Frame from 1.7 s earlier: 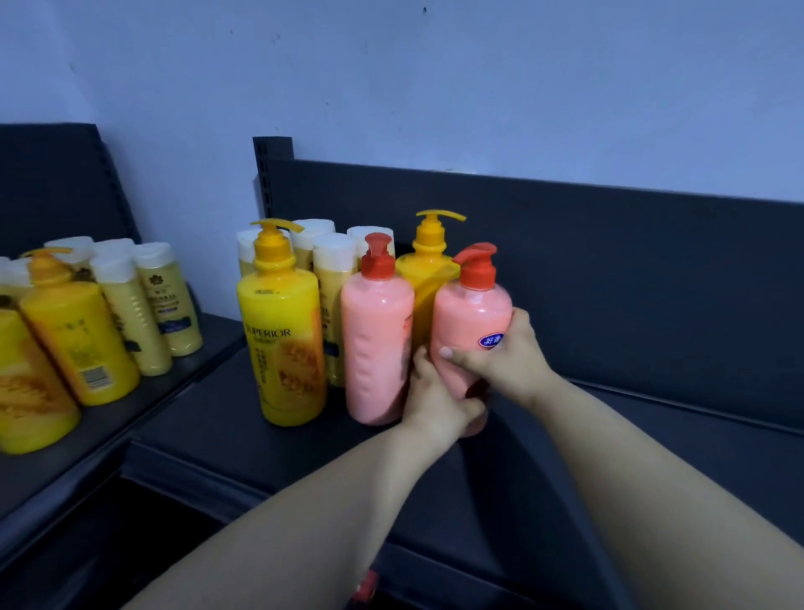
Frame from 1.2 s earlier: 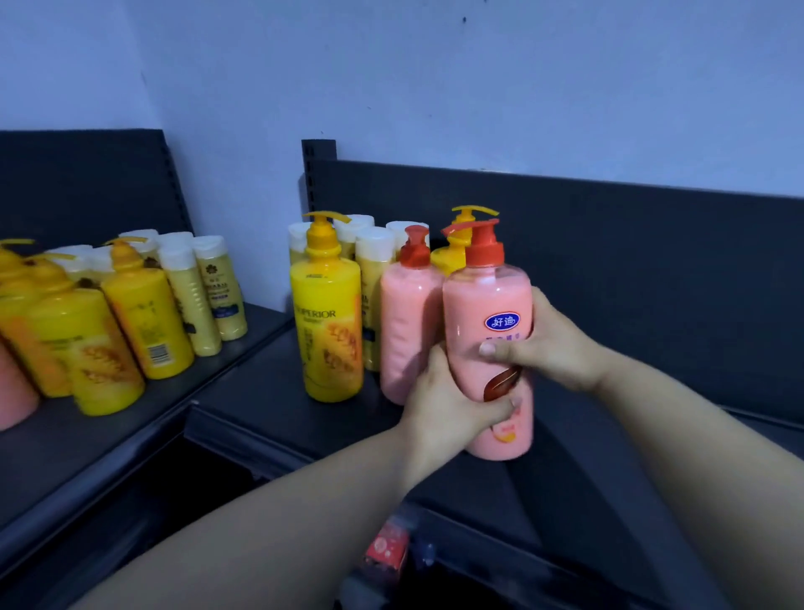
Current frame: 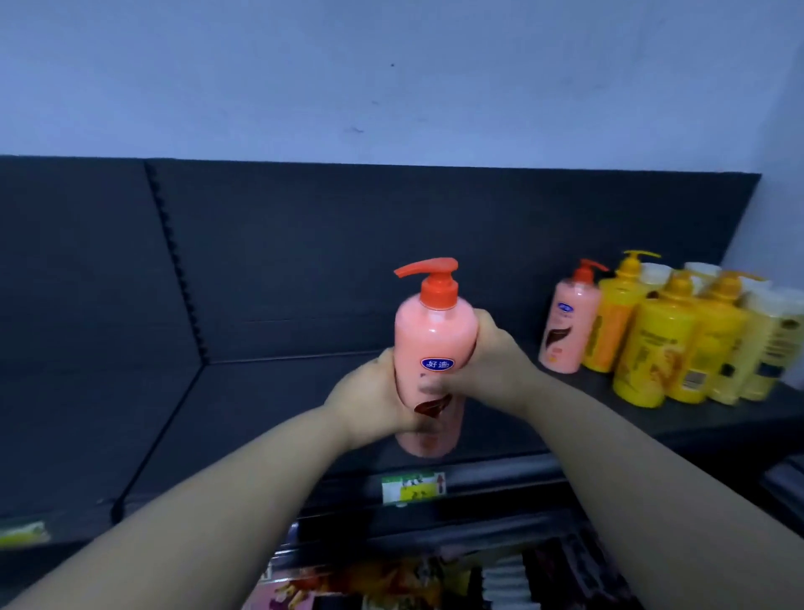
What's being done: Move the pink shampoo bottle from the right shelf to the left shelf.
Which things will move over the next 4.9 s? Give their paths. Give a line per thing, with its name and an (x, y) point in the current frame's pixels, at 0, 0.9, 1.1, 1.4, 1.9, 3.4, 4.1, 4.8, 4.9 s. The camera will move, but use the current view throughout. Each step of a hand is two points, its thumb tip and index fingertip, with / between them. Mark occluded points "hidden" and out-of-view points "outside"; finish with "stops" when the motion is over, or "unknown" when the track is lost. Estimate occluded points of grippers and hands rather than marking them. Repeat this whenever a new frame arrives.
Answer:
pink pump shampoo bottle: (433, 367) (242, 331) (173, 338) (78, 352) (72, 339) (80, 332) (80, 332) hidden hidden
left hand: (441, 430)/(418, 365) (258, 375)/(228, 338) (189, 385)/(169, 342) (86, 403)/(84, 356) (78, 384)/(83, 345) (64, 380)/(70, 374) (217, 411)/(252, 379) (554, 582)/(586, 520) (611, 608)/(645, 542)
right hand: (421, 384)/(447, 318) (228, 349)/(245, 287) (149, 357)/(182, 292) (42, 373)/(95, 305) (37, 353)/(92, 299) (75, 350)/(125, 327) (233, 411)/(280, 383) outside/(637, 577) outside/(695, 598)

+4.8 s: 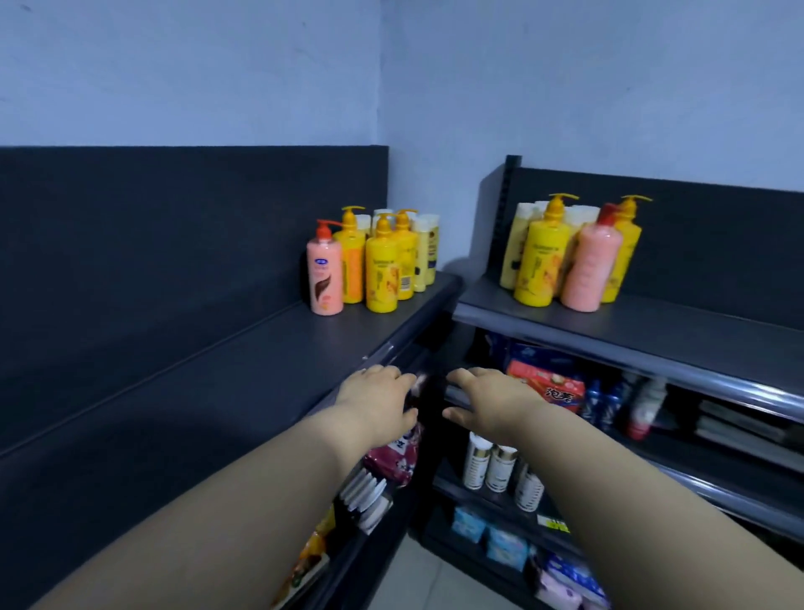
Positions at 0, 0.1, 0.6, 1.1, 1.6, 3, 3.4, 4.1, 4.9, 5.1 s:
pink pump shampoo bottle: (592, 263) (592, 263) (592, 263) (592, 263) (597, 258) (602, 246) (483, 262) (207, 340) outside outside
left hand: (421, 404)/(416, 367) (446, 395)/(442, 359) (521, 322)/(522, 300) (565, 306)/(569, 290) (601, 305)/(566, 284) (610, 290)/(573, 259) (487, 313)/(465, 280) (246, 386)/(180, 365) (19, 506)/outside outside
right hand: (442, 409)/(448, 374) (462, 399)/(468, 367) (530, 335)/(540, 315) (584, 302)/(594, 296) (588, 276)/(611, 260) (588, 260)/(590, 241) (473, 291)/(472, 262) (210, 384)/(197, 323) outside outside

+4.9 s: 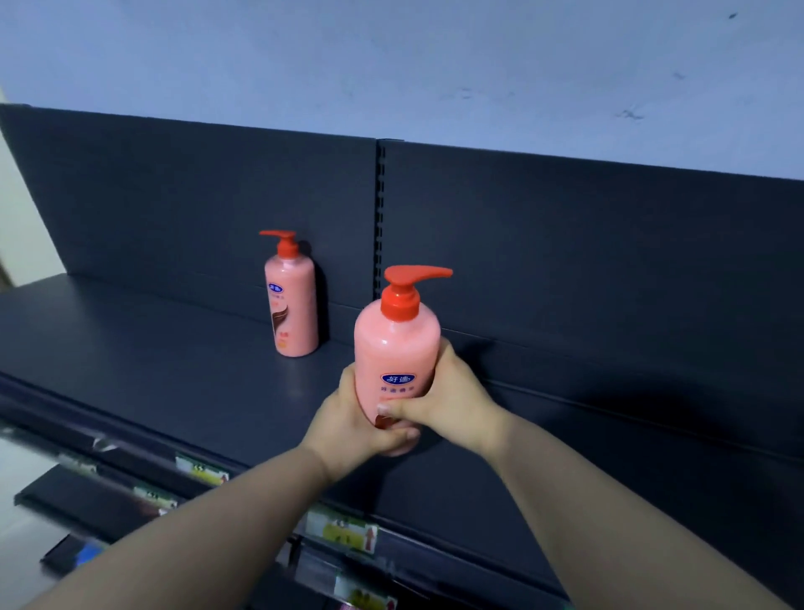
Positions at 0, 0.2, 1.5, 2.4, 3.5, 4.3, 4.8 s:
pink pump shampoo bottle: (396, 371) (356, 348) (275, 323) stops
left hand: (415, 434)/(377, 373) (369, 407)/(343, 349) (271, 370)/(277, 333) (259, 365)/(266, 353) outside outside outside
right hand: (379, 415)/(403, 341) (333, 384)/(366, 323) (242, 341)/(287, 309) (263, 362)/(298, 332) outside outside outside

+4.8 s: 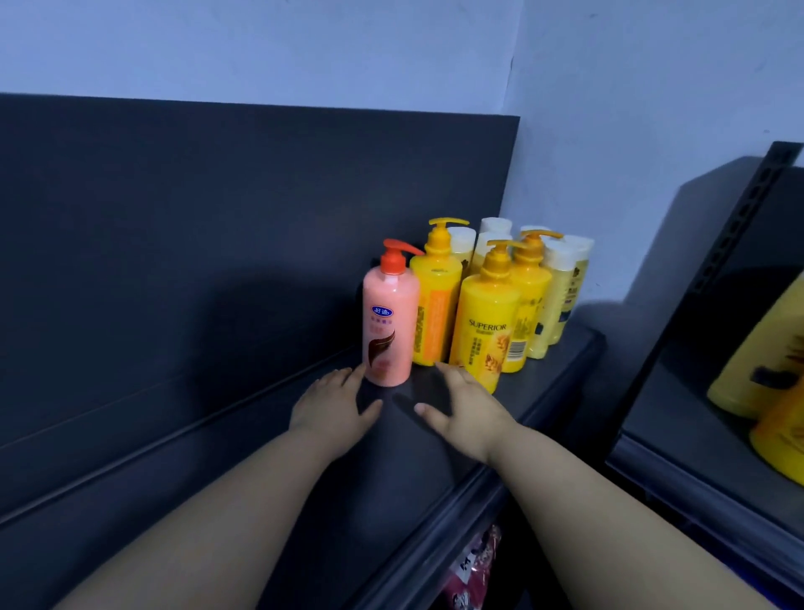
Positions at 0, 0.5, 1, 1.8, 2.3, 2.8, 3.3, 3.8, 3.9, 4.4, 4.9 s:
pink pump shampoo bottle: (389, 321) (390, 316) (389, 321) (390, 374) (398, 419) outside hidden hidden hidden hidden hidden
left hand: (382, 395)/(362, 355) (408, 348)/(374, 312) (411, 341)/(383, 321) (417, 421)/(378, 367) (438, 484)/(379, 415) outside unknown
right hand: (415, 401)/(437, 354) (385, 324)/(418, 281) (377, 337)/(410, 291) (365, 406)/(406, 340) (367, 493)/(408, 367) outside/(244, 606) unknown

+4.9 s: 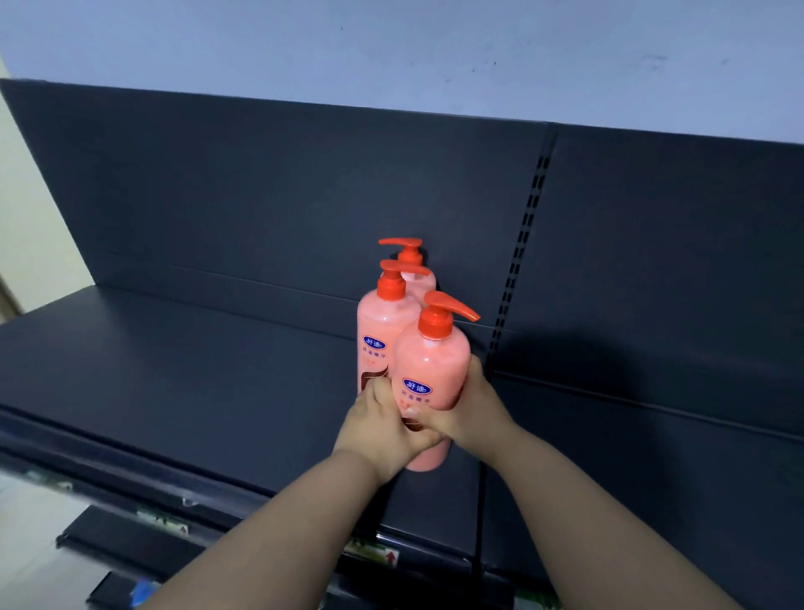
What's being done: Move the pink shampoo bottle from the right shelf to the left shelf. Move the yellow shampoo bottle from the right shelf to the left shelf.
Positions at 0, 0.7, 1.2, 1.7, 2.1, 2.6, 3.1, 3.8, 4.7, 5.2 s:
left hand: (441, 429)/(396, 396) (409, 471)/(398, 417) (539, 593)/(556, 494) outside unknown
right hand: (403, 417)/(439, 357) (410, 458)/(446, 412) (555, 598)/(609, 537) outside unknown

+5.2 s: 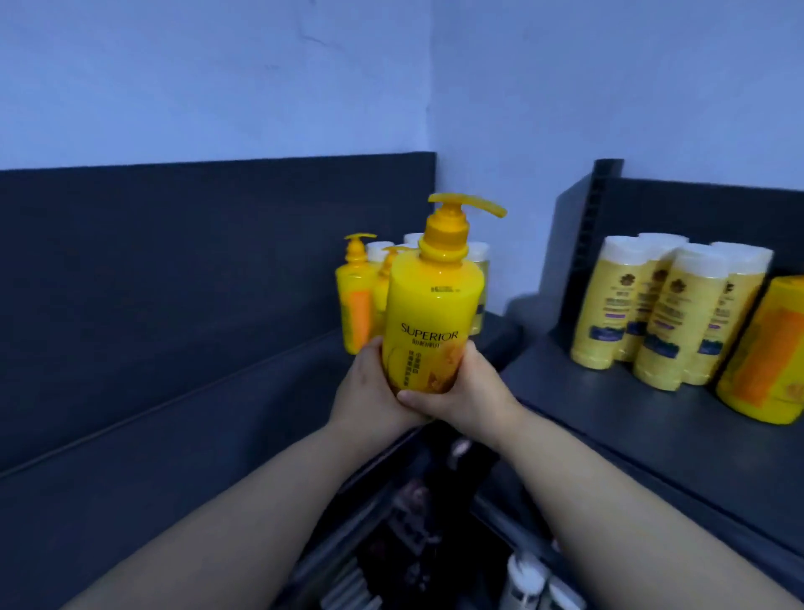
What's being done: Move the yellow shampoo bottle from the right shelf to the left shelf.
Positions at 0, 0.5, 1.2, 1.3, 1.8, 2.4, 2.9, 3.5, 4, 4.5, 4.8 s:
yellow pump shampoo bottle: (430, 327) outside outside outside outside outside outside outside outside outside hidden
left hand: (442, 406)/(394, 338) outside outside outside outside outside outside outside outside/(3, 508) (309, 605)/(311, 499) (376, 554)/(374, 465)
right hand: (395, 399)/(430, 347) outside outside outside outside outside outside outside (19, 593)/(70, 495) outside/(371, 512) (402, 572)/(424, 489)

